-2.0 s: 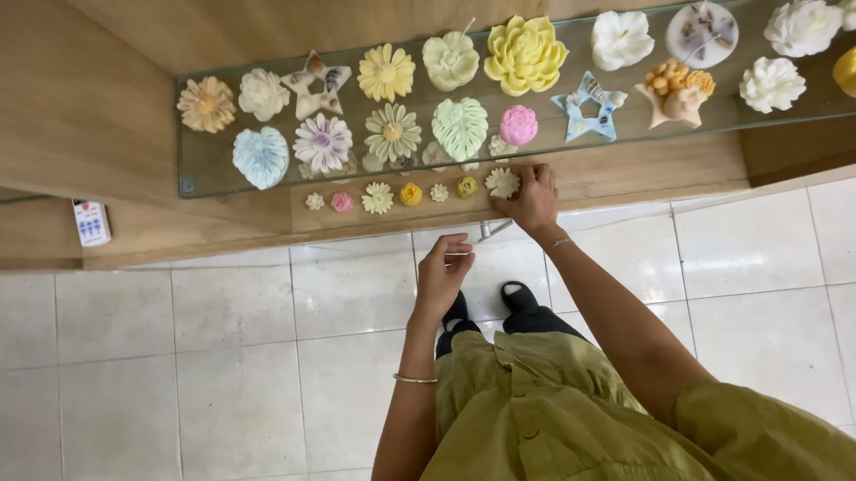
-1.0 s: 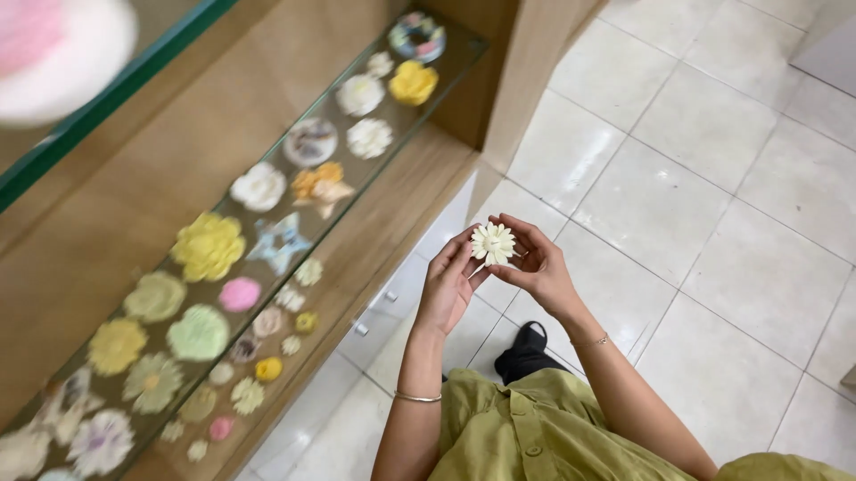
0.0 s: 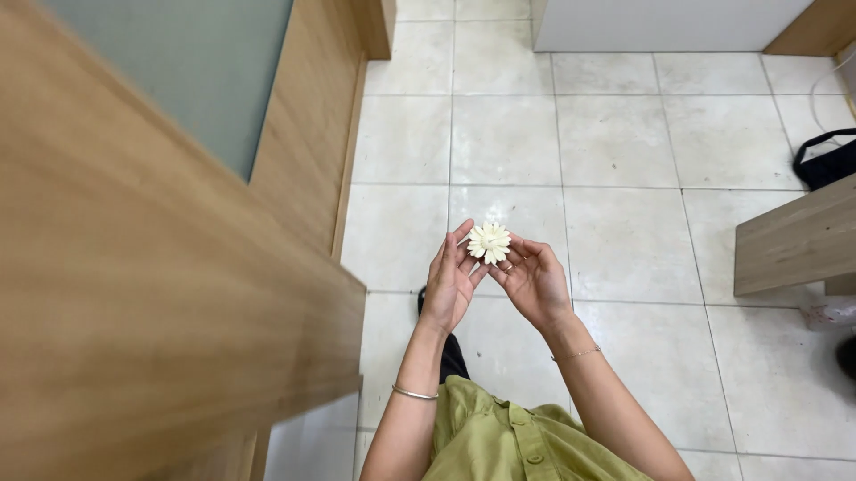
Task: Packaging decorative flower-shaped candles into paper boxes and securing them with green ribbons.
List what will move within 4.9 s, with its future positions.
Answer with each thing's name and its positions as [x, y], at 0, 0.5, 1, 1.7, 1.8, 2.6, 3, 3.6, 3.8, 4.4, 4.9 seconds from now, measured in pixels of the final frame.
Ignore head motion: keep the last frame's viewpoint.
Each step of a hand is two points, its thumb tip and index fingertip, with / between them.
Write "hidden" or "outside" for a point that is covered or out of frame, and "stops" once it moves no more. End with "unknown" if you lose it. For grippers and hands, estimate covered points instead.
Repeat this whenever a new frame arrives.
white daisy candle: [488, 242] [474, 37] outside outside outside outside outside outside outside outside outside
left hand: [446, 236]/[472, 220] [481, 64]/[466, 26] outside outside outside outside outside outside outside outside outside
right hand: [527, 240]/[498, 232] [509, 55]/[490, 49] outside outside outside outside outside outside outside outside outside

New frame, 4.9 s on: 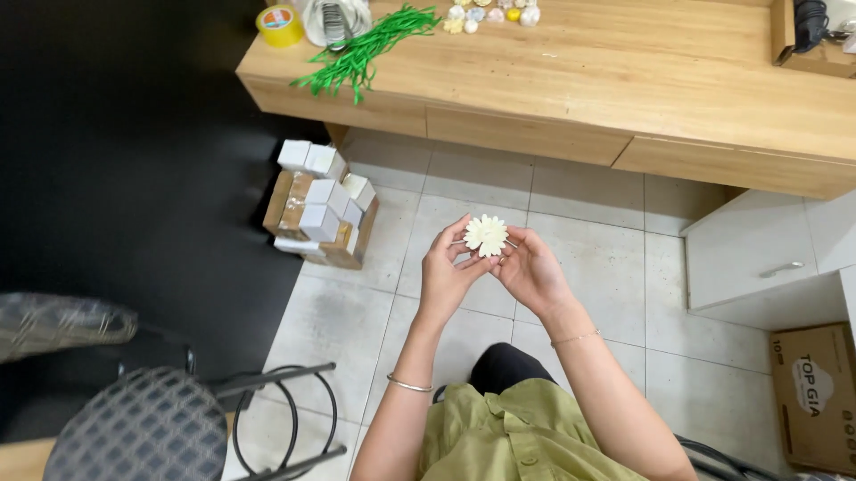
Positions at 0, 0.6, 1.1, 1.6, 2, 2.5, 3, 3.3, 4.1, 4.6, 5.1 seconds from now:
white daisy candle: [486, 235] [475, 54] [482, 13] [487, 35] [483, 33] [486, 31] [486, 31] [486, 31] [486, 31] hidden hidden
left hand: [494, 260]/[469, 216] [484, 90]/[466, 62] [482, 48]/[469, 18] [437, 64]/[435, 52] [437, 64]/[437, 55] [436, 58]/[439, 50] [446, 56]/[451, 49] [481, 59]/[490, 53] [508, 244]/[532, 248] [516, 421]/[542, 442] outside
right hand: [514, 228]/[491, 228] [505, 69]/[488, 71] [501, 46]/[499, 47] [499, 55]/[501, 58] [494, 54]/[496, 55] [502, 60]/[499, 62] [505, 57]/[502, 60] [516, 64]/[519, 64] [514, 288]/[519, 284] [487, 480]/[499, 476] outside

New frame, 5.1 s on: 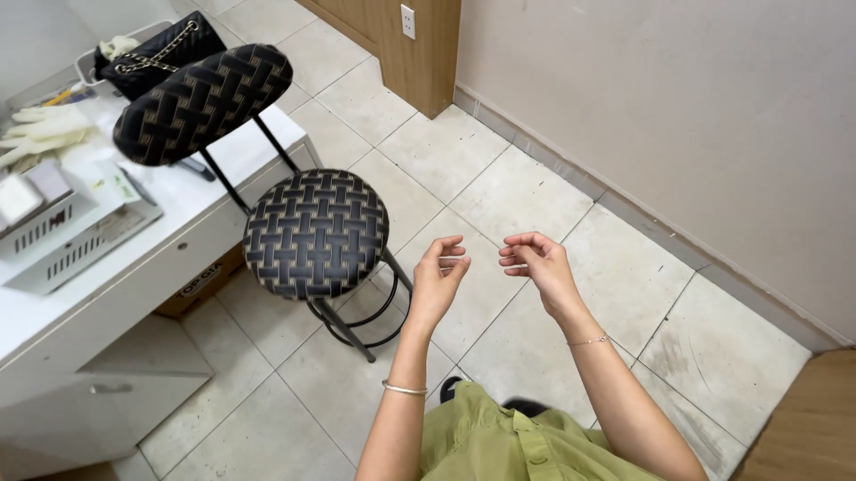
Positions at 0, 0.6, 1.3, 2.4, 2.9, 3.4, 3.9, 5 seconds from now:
left hand: [467, 260]/[460, 239] [445, 92]/[438, 82] outside outside outside outside outside outside
right hand: [518, 245]/[507, 243] [476, 66]/[467, 68] outside outside outside outside outside outside

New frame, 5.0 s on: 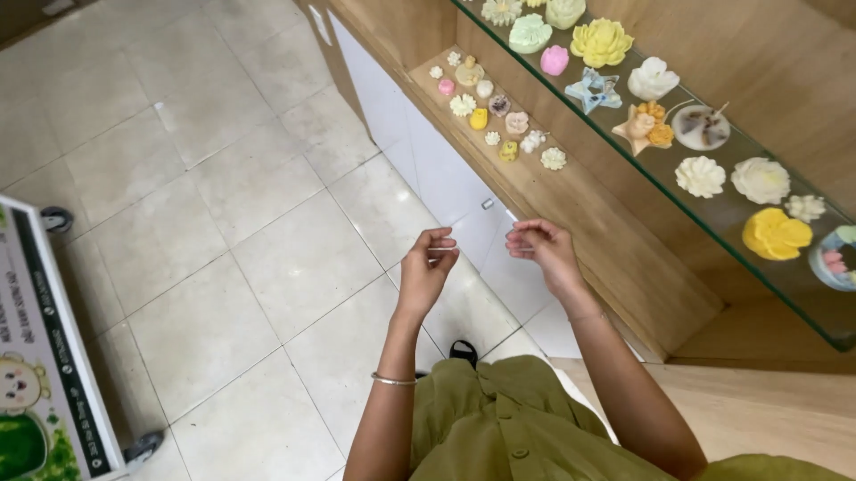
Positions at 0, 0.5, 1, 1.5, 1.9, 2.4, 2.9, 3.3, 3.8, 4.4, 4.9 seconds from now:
small olive-yellow rosebud candle: [508, 151] [508, 151] [516, 152] [521, 150] [532, 163] [566, 350] outside outside outside hidden hidden
left hand: [453, 251]/[450, 232] [476, 179]/[478, 161] [470, 161]/[478, 146] [486, 156]/[495, 155] [521, 177]/[535, 183] [562, 339]/[569, 352] outside outside outside outside unknown
right hand: [526, 229]/[516, 227] [519, 186]/[533, 173] [505, 168]/[528, 164] [511, 164]/[530, 166] [520, 182]/[544, 182] [552, 345]/[578, 351] outside outside outside outside unknown

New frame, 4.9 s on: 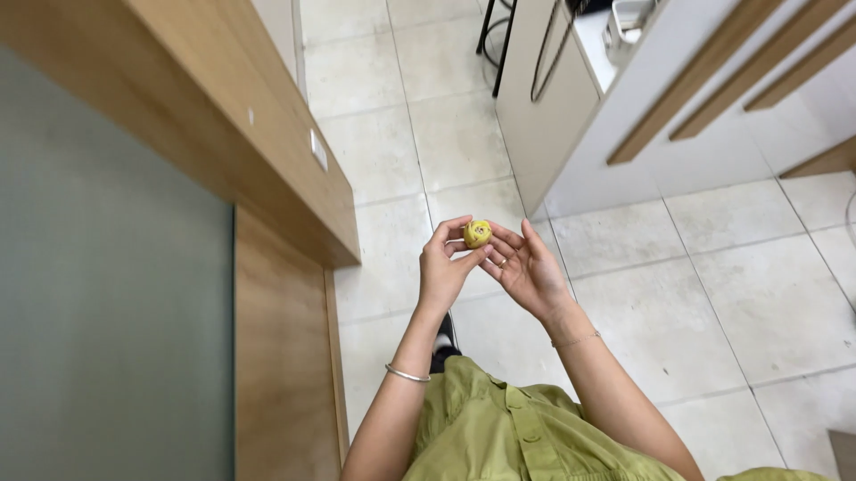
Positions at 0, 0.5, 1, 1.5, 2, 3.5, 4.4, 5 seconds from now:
small olive-yellow rosebud candle: [477, 234] [452, 21] outside outside outside outside outside outside
left hand: [487, 248]/[471, 218] [461, 45]/[448, 25] outside outside outside outside outside outside
right hand: [528, 220]/[485, 224] [497, 25]/[462, 32] outside outside outside outside outside outside

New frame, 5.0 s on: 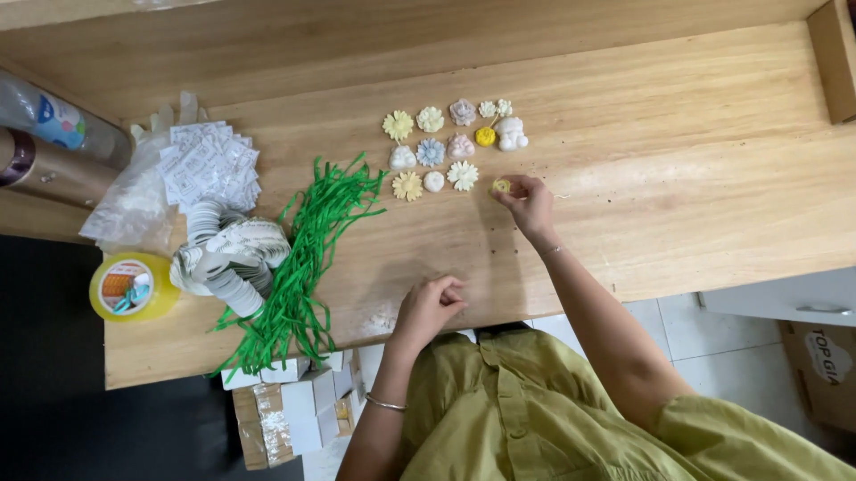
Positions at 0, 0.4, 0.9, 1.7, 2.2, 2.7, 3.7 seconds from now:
small olive-yellow rosebud candle: [502, 188] [493, 168] [488, 161] stops
small printed plastic bag: hidden hidden hidden [216, 151] [218, 135] [444, 204] [487, 204]
left hand: [465, 305]/[461, 289] [450, 310]/[446, 298] [391, 272]/[383, 267] [255, 177]/[218, 142] [204, 138]/[200, 124] [425, 192]/[442, 180] [493, 217]/[485, 215]
right hand: [494, 193]/[505, 180] [488, 172]/[497, 158] [513, 180]/[519, 168] [434, 250]/[420, 231] [424, 212]/[417, 201] [448, 190]/[445, 168] [497, 205]/[504, 198]

